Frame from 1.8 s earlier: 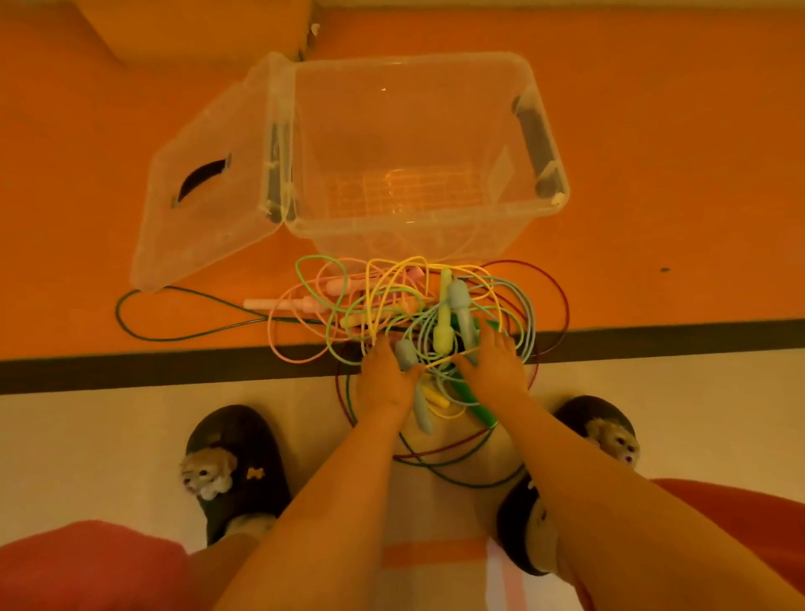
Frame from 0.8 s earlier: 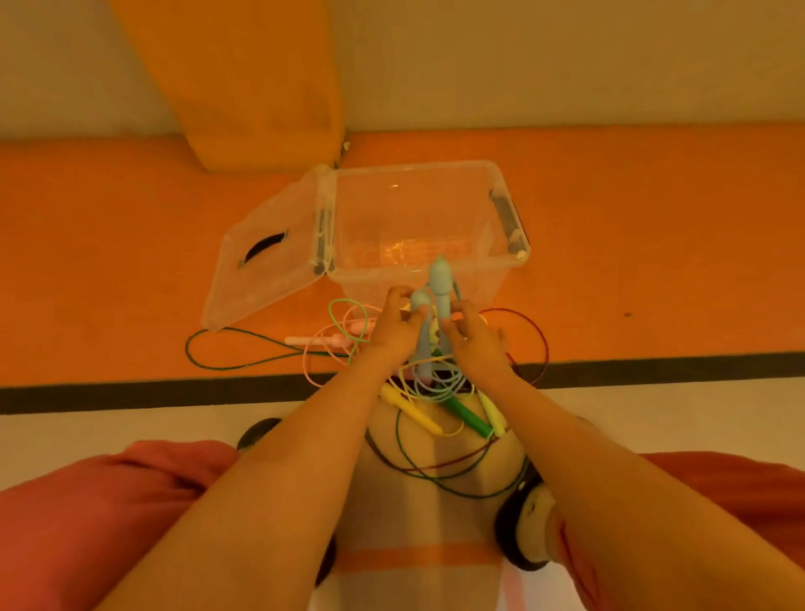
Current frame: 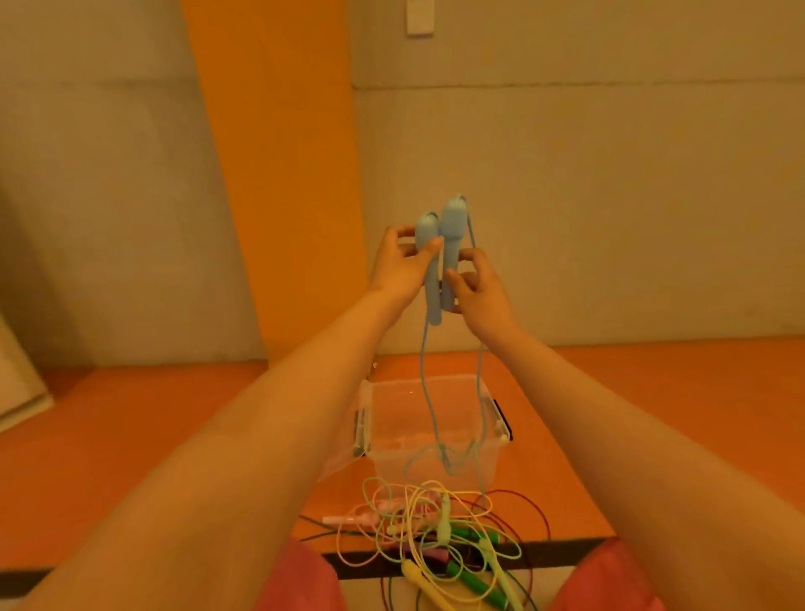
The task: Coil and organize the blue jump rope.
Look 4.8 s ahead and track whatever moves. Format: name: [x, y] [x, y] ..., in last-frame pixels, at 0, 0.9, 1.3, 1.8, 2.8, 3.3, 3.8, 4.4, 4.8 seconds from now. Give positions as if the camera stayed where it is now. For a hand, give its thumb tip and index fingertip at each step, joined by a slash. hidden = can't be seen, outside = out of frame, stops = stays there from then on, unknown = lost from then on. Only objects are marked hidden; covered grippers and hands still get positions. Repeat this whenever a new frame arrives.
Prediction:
blue jump rope: [441, 262] [419, 348] [417, 343] [416, 335] [418, 362] [404, 346] [395, 352] [442, 375] [446, 382]
left hand: [437, 242]/[421, 236] [418, 348]/[413, 342] [434, 354]/[428, 353] [430, 342]/[427, 351] [440, 388]/[434, 370] [430, 360]/[421, 353] [412, 363]/[405, 355] [440, 388]/[436, 383] [446, 403]/[445, 397]
right hand: [446, 272]/[446, 262] [422, 366]/[421, 349] [425, 370]/[420, 366] [418, 371]/[436, 333] [450, 331]/[442, 336] [440, 353]/[424, 360] [433, 375]/[427, 378] [477, 333]/[469, 335] [477, 328]/[469, 332]

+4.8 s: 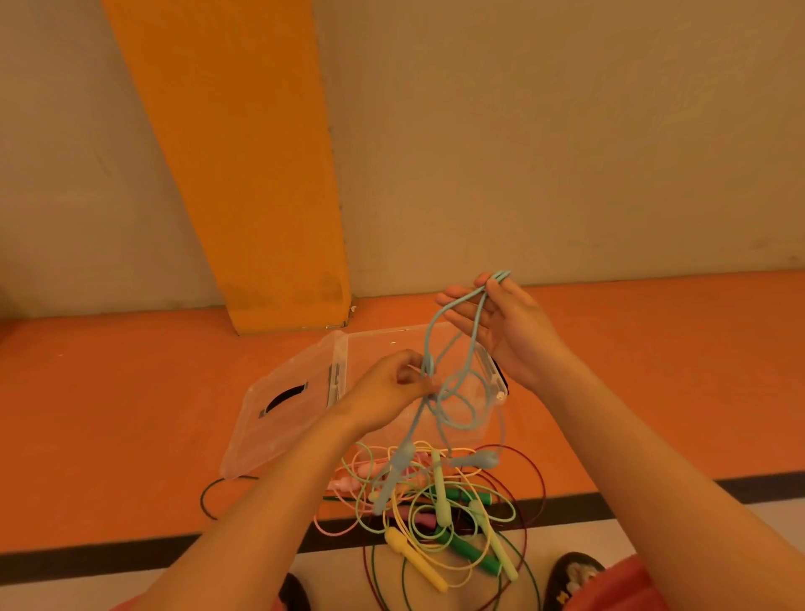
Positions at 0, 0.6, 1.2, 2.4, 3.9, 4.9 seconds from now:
blue jump rope: [447, 378] [470, 351] [468, 360] [475, 378] [461, 417] [495, 394]
left hand: [440, 380]/[438, 372] [349, 310]/[347, 326] [359, 334]/[330, 355] [475, 397]/[489, 395] [383, 312]/[388, 329] [490, 435]/[474, 392]
right hand: [485, 279]/[475, 285] [530, 275]/[518, 280] [531, 285]/[517, 294] [492, 278]/[480, 290] [468, 322]/[459, 335] [498, 274]/[487, 282]

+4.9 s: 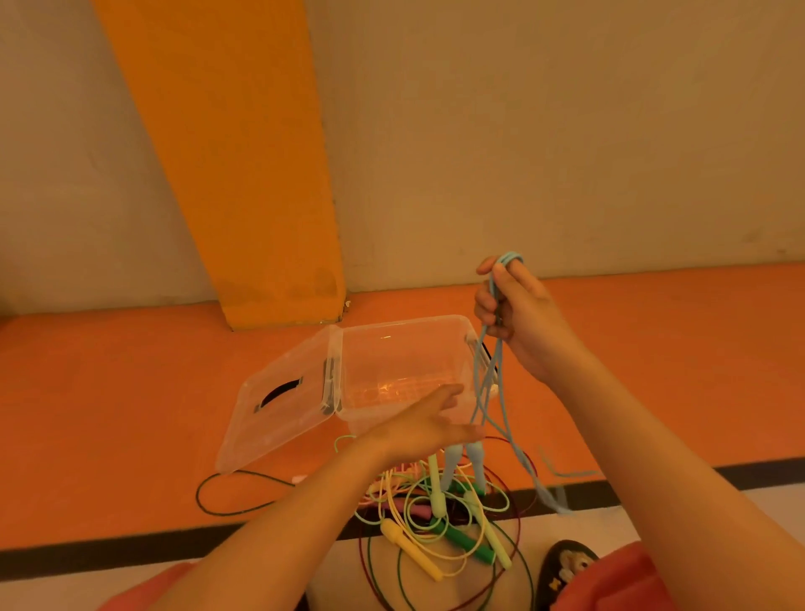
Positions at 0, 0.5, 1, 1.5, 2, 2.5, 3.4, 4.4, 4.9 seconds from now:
blue jump rope: [488, 384] [462, 366] [477, 320] [436, 350] [425, 391] [419, 392] [396, 403] [430, 347] [420, 341]
left hand: [484, 425]/[468, 384] [449, 404]/[460, 402] [421, 353]/[429, 369] [446, 348]/[441, 313] [425, 321]/[441, 324] [425, 328]/[437, 318] [394, 307]/[415, 323] [445, 357]/[463, 360] [442, 355]/[455, 354]
right hand: [491, 266]/[480, 274] [512, 250]/[501, 253] [504, 263]/[493, 271] [466, 281]/[476, 323] [462, 312]/[464, 322] [411, 359]/[404, 373] [400, 392]/[383, 377] [422, 308]/[410, 307] [447, 282]/[456, 316]

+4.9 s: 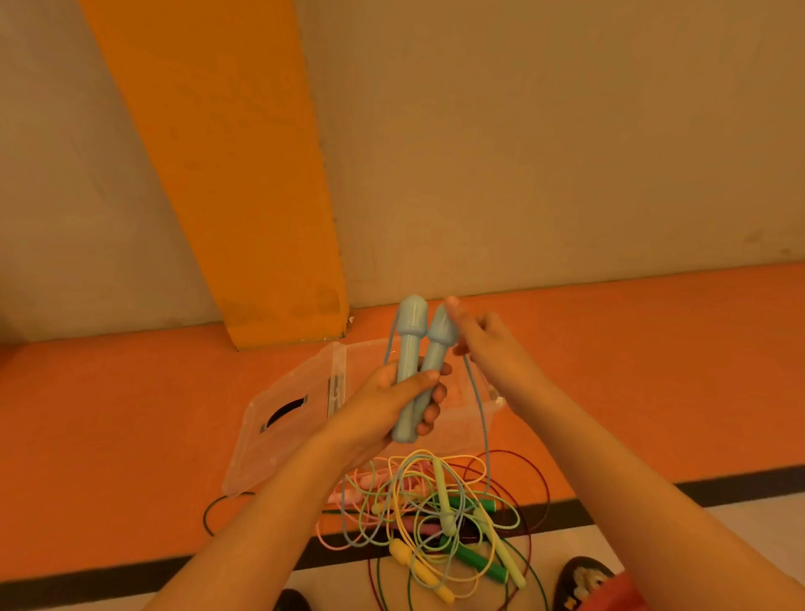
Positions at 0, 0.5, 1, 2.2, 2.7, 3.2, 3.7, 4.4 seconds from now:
blue jump rope: [419, 359] [418, 351] [402, 343] [410, 376] [431, 400] [405, 415] [398, 421] [396, 380]
left hand: [441, 372]/[454, 371] [431, 349]/[460, 350] [419, 351]/[409, 358] [420, 403]/[413, 406] [444, 430]/[422, 436] [420, 454]/[407, 461] [401, 464]/[380, 458] [417, 418]/[413, 414]
right hand: [443, 299]/[454, 332] [452, 299]/[391, 327] [431, 312]/[396, 367] [425, 351]/[424, 350] [410, 368]/[407, 358] [426, 363]/[419, 348] [420, 369]/[407, 369] [437, 322]/[391, 337]

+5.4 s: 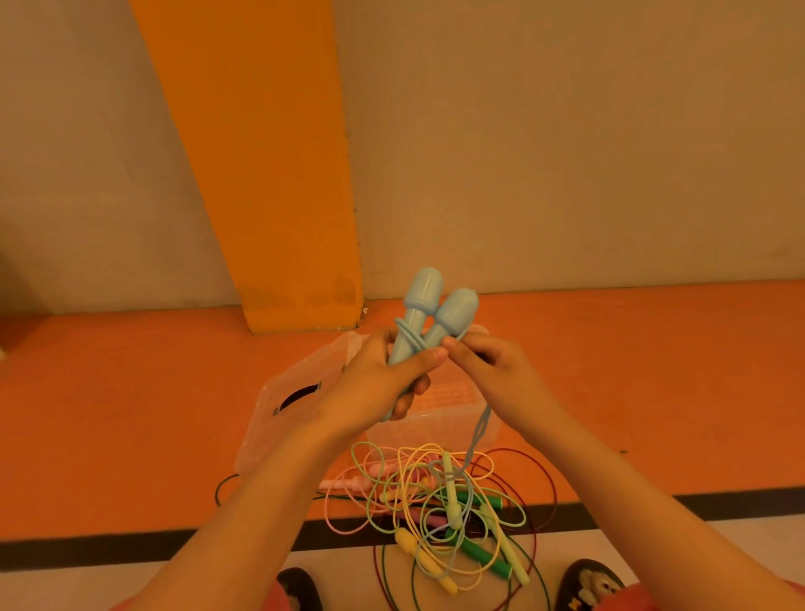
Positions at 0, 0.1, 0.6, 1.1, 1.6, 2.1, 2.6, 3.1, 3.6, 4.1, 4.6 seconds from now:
blue jump rope: [420, 335] [419, 333] [390, 342] [435, 396] [455, 437] [438, 353] [418, 323] [415, 332] [449, 346] [456, 326] [464, 318]
left hand: [442, 347]/[430, 343] [440, 343]/[429, 322] [403, 354]/[397, 355] [449, 423]/[437, 413] [468, 464]/[425, 456] [448, 372]/[444, 376] [428, 327]/[426, 328] [433, 344]/[413, 338] [468, 374]/[447, 321] [445, 366]/[466, 371] [448, 354]/[490, 367]
right hand: [437, 337]/[452, 372] [441, 333]/[443, 373] [451, 358]/[460, 371] [433, 375]/[449, 372] [437, 408]/[449, 398] [452, 359]/[436, 335] [448, 331]/[444, 354] [425, 343]/[439, 389] [444, 342]/[452, 370] [468, 320]/[456, 351] [485, 321]/[460, 342]

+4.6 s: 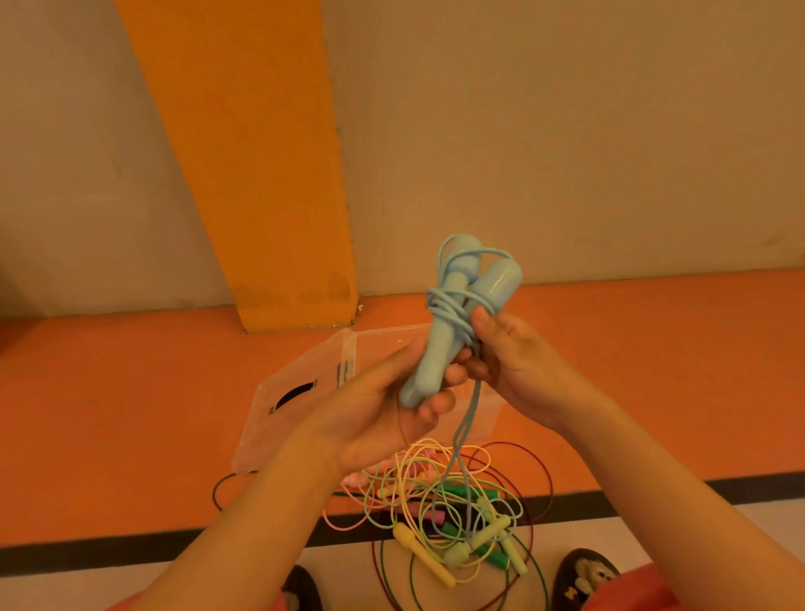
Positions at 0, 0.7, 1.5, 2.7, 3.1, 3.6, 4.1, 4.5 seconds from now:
blue jump rope: [454, 312] [426, 310] [454, 295] [441, 303] [436, 312] [429, 317] [446, 317] [433, 302]
left hand: [438, 349]/[480, 361] [427, 352]/[414, 337] [419, 333]/[434, 334] [420, 324]/[448, 339] [437, 351]/[413, 338] [436, 353]/[395, 339] [430, 322]/[424, 332] [422, 331]/[437, 341]
right hand: [474, 315]/[452, 337] [435, 328]/[430, 349] [454, 316]/[449, 342] [452, 326]/[448, 335] [440, 346]/[429, 341] [435, 334]/[440, 360] [451, 322]/[459, 351] [442, 318]/[438, 347]

